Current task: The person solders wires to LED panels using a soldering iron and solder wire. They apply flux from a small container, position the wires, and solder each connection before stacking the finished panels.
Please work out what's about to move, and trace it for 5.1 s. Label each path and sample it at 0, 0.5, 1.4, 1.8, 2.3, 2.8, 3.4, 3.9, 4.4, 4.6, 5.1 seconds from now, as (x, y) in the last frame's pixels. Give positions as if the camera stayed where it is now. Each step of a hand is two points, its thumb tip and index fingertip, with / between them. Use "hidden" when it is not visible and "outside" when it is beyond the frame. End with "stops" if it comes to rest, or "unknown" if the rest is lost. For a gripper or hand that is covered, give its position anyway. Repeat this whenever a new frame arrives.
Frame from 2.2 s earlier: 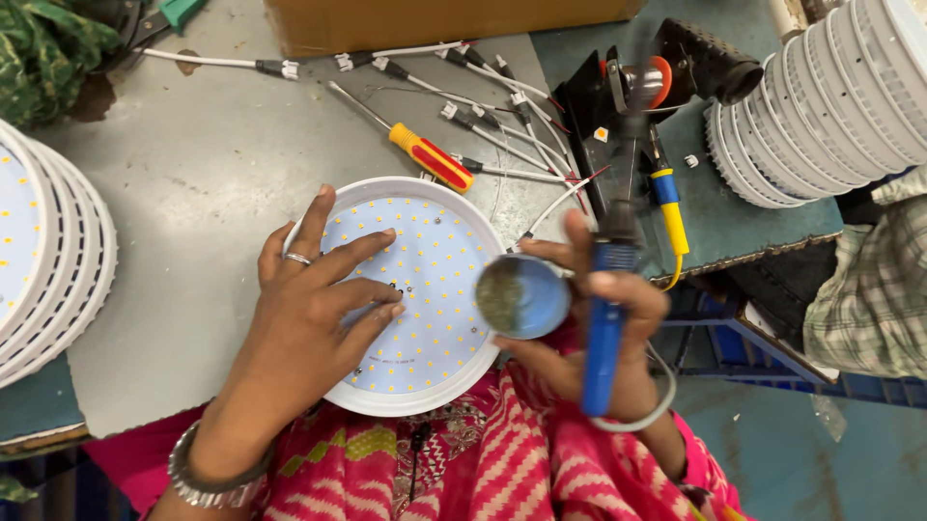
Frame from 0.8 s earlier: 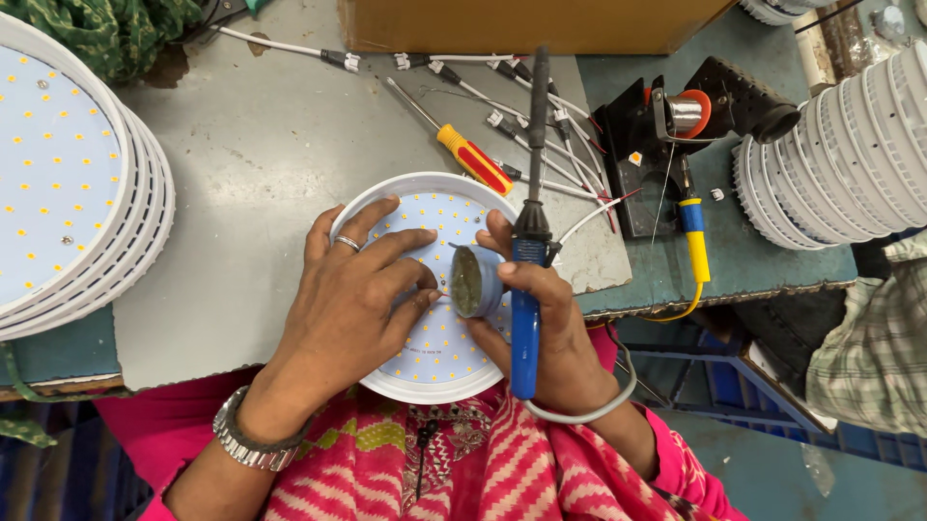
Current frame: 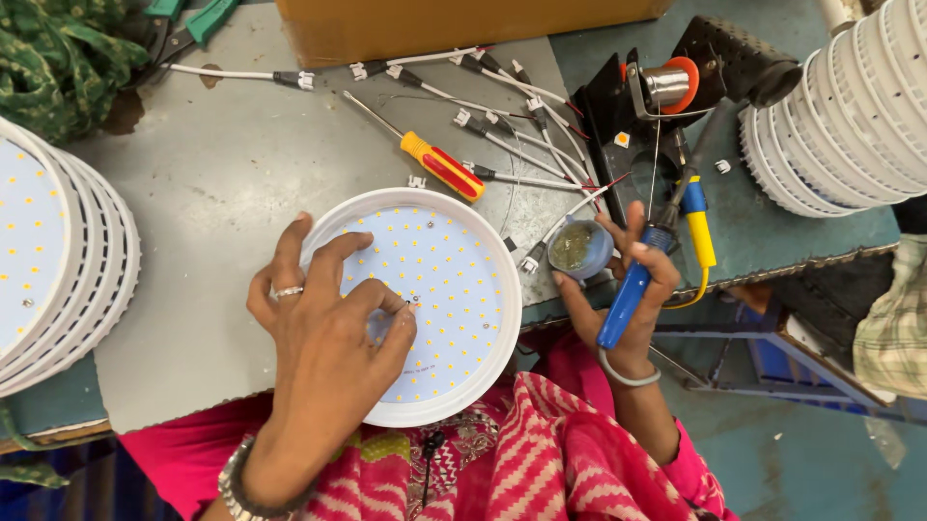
blue-handled soldering iron: (655, 246) (681, 277) (602, 354) (576, 370) (571, 375) (579, 384) (623, 324) (595, 352) (575, 354) stops
small blue flux container: (581, 249) (593, 264) stops
left hand: (403, 320)/(390, 314) (403, 318)/(386, 317) (402, 317)/(388, 316) (406, 317)/(391, 318) (410, 313)/(394, 317) (409, 315)/(392, 316) (406, 309)/(395, 297) stops
right hand: (558, 277)/(632, 250) (585, 317)/(659, 298) (586, 355)/(584, 324) (552, 369)/(547, 346) (541, 375)/(534, 349) (546, 378)/(540, 350) (626, 347)/(619, 300) (554, 343)/(572, 327) (534, 347)/(551, 327) stops

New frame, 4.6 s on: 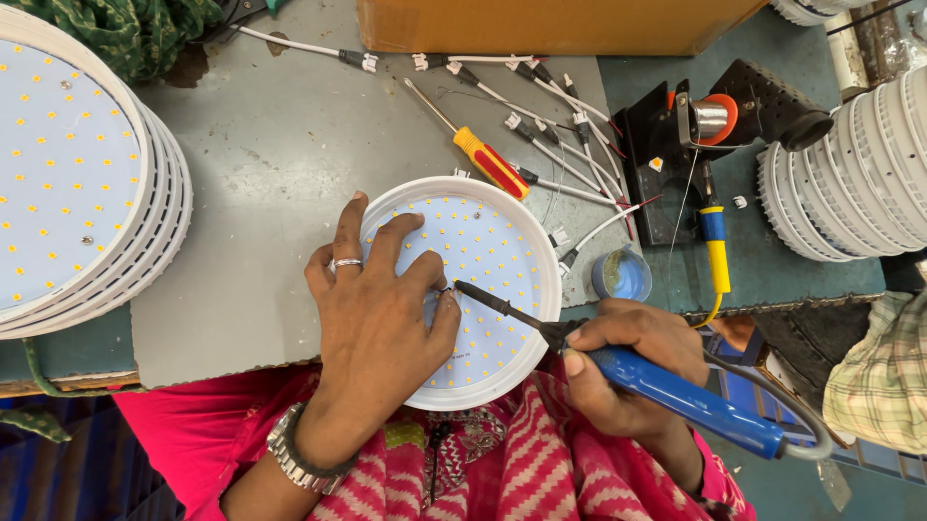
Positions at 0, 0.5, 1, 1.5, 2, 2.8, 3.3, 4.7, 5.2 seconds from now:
blue-handled soldering iron: (610, 360) (608, 360) (626, 363) (675, 360) (917, 340) (807, 307) (828, 363) (495, 286) (557, 258)
round white LED panel: (448, 292) (447, 293) (446, 292) (444, 292) (414, 300) (396, 256) (383, 84) (287, 93) (297, 120)
round white LED panel: hidden hidden hidden hidden hidden hidden (374, 271) (402, 257) (425, 270)
left hand: (443, 300)/(434, 285) (442, 300)/(432, 286) (443, 300)/(431, 285) (442, 298)/(427, 285) (333, 240)/(312, 200) (298, 166)/(284, 165) (276, 129)/(259, 63) (234, 166)/(193, 109) (410, 317)/(432, 282)
right hand: (571, 349)/(587, 334) (568, 349)/(585, 334) (586, 348)/(604, 334) (647, 345)/(662, 334) (920, 307)/(924, 312) (814, 289)/(818, 292) (837, 365)/(843, 354) (465, 319)/(483, 291) (502, 287)/(539, 244)

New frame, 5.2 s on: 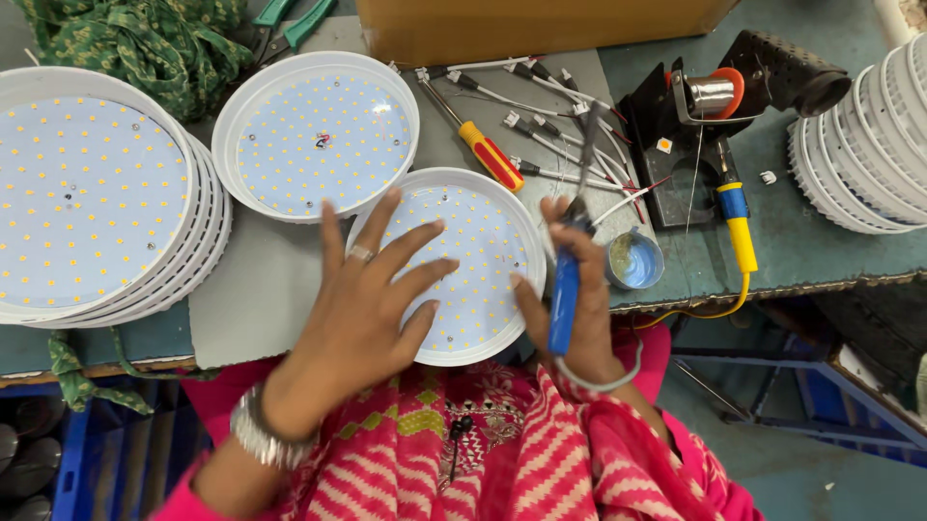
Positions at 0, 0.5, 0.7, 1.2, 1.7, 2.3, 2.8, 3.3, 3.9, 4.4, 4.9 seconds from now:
blue-handled soldering iron: (571, 246) (548, 256) (548, 256) (566, 242) (566, 252) (569, 266) (570, 269) (568, 266) (568, 262) (557, 256) (563, 251)
round white LED panel: (446, 266) (451, 270) (451, 271) (463, 263) (466, 268) (472, 286) (472, 287) (469, 284) (469, 279) (447, 273) (450, 288)
green patterned cloth: (145, 46) (145, 46) (145, 46) (145, 46) (145, 46) (178, 40) (164, 37) (160, 27) (146, 29) (207, 61) (207, 61)
left hand: (429, 307)/(448, 274) (448, 310)/(445, 277) (450, 303)/(451, 242) (245, 306)/(297, 268) unknown
right hand: (520, 278)/(549, 232) (530, 305)/(523, 250) (528, 306)/(525, 250) (529, 298)/(543, 244) (529, 300)/(547, 248) (538, 311)/(553, 268) (537, 311)/(554, 269) (535, 309)/(553, 264) (536, 304)/(554, 259) (520, 303)/(540, 255) (531, 300)/(546, 248)

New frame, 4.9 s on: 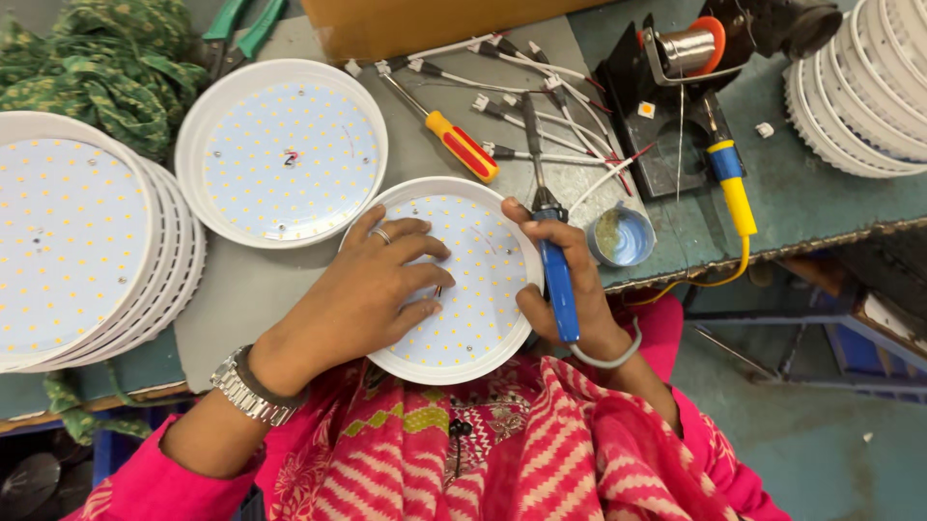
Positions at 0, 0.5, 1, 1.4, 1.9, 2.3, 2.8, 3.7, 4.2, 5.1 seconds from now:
blue-handled soldering iron: (550, 232) (533, 226) (540, 212) (545, 213) (547, 214) (548, 212) (545, 215) (554, 225) (678, 232) (549, 267)
small blue flux container: (621, 237) (621, 237) (621, 237) (621, 237) (621, 237) (621, 237) (621, 237) (621, 237) (623, 240) (488, 293)
round white LED panel: (442, 281) (442, 295) (442, 300) (444, 301) (439, 301) (440, 300) (438, 300) (441, 301) (439, 302) (452, 297)
left hand: (431, 311)/(443, 290) (430, 313)/(429, 302) (424, 304)/(423, 294) (425, 287)/(430, 281) (435, 327)/(447, 317) (443, 318)/(439, 307) (452, 324)/(443, 316) (439, 322)/(441, 316) (439, 309)/(432, 306) (450, 314)/(440, 302)
right hand: (524, 286)/(531, 232) (533, 280)/(516, 230) (531, 261)/(531, 217) (528, 265)/(526, 215) (528, 262)/(526, 214) (529, 262)/(542, 215) (530, 266)/(530, 218) (529, 273)/(541, 227) (600, 276)/(662, 227) (492, 332)/(516, 291)

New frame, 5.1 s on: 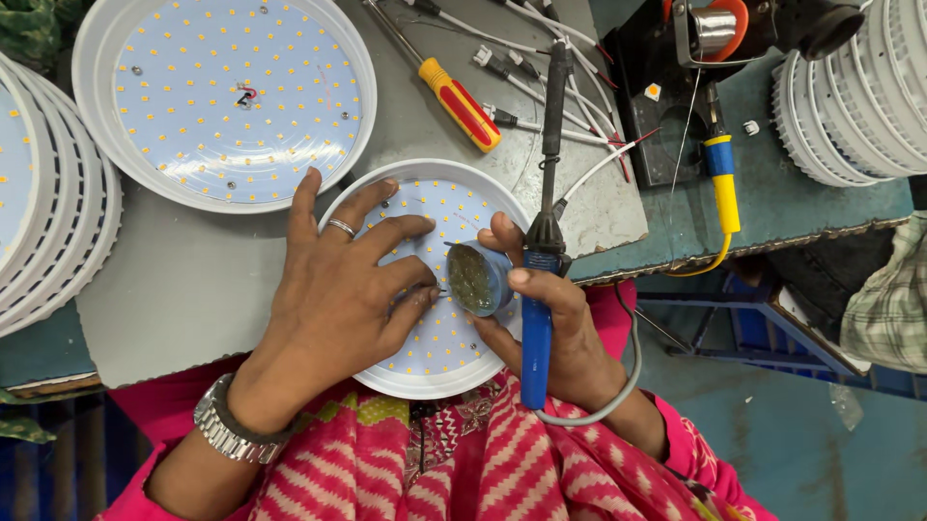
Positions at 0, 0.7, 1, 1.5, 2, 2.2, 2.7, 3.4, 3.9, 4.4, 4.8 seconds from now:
blue-handled soldering iron: (543, 253) (545, 255) (541, 256) (559, 255) (720, 215) (707, 204) (704, 221) (622, 349) (592, 359) (651, 344) (692, 271)
small blue flux container: (479, 279) (478, 281) (474, 282) (490, 276) (621, 210) (618, 203) (628, 209) stops
right hand: (471, 317)/(512, 280) (470, 319)/(515, 283) (469, 322)/(510, 283) (480, 315)/(532, 276) (587, 243)/(692, 220) (589, 231)/(683, 208) (604, 244)/(687, 218) (612, 350)/(613, 324) (562, 352)/(567, 332) (638, 339)/(642, 316) (677, 254)/(680, 242)

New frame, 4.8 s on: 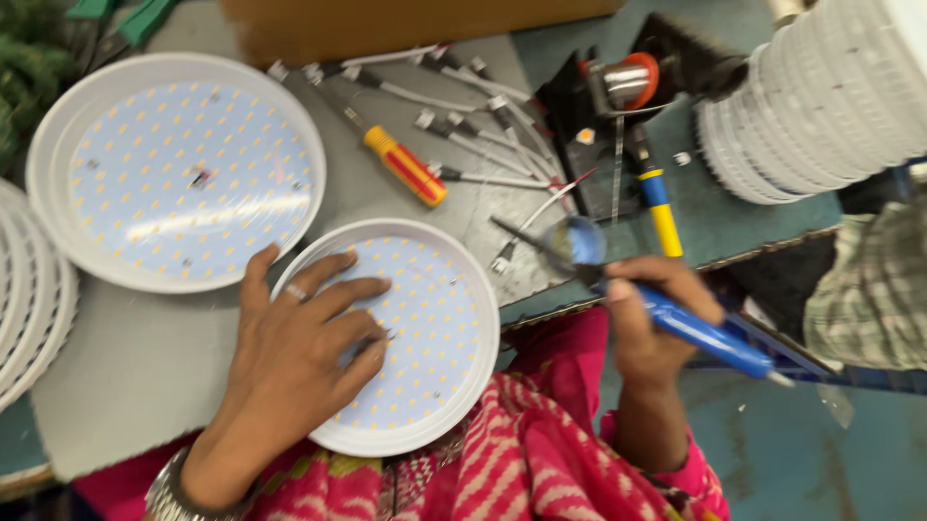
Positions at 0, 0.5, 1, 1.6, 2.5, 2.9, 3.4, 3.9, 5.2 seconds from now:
blue-handled soldering iron: (637, 297) (588, 328) (548, 386) (548, 371) (553, 369) (581, 350) (639, 273) (585, 333) (567, 387)
round white LED panel: (384, 336) (343, 362) (310, 376) (316, 376) (339, 360) (346, 357) (389, 336) (396, 329) (360, 358)
left hand: (380, 343)/(371, 343) (343, 373)/(339, 367) (314, 392)/(304, 389) (320, 383)/(313, 380) (344, 371)/(338, 367) (347, 365)/(342, 360) (380, 339)/(379, 328) (384, 333)/(381, 328) (359, 367)/(354, 361)
right hand: (622, 282)/(625, 270) (563, 314)/(568, 303) (522, 372)/(523, 360) (526, 352)/(528, 340) (531, 352)/(533, 339) (563, 337)/(565, 324) (672, 256)/(649, 256) (607, 326)/(600, 309) (543, 369)/(550, 357)

